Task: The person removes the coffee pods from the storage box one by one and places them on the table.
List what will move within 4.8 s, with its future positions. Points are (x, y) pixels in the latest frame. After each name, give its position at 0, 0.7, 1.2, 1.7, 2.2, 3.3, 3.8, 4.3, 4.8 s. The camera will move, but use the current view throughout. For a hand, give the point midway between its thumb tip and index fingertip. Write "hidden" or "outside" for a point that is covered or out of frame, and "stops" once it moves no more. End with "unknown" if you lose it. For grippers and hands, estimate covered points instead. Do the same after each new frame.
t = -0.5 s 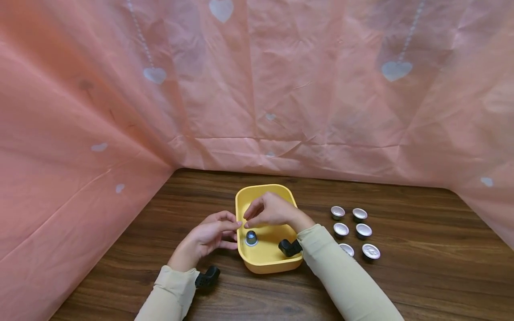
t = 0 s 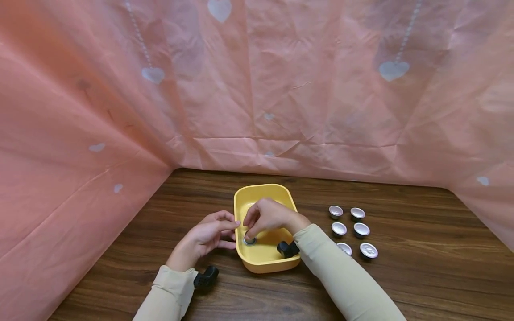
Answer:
dark coffee pod with silver foil lid: (251, 239) (251, 237) (252, 236) (252, 233) (255, 227) (253, 224) (251, 225) (247, 202) (258, 189)
right hand: (250, 233) (252, 233) (253, 231) (253, 227) (254, 219) (258, 229) (256, 228) (251, 206) (263, 192)

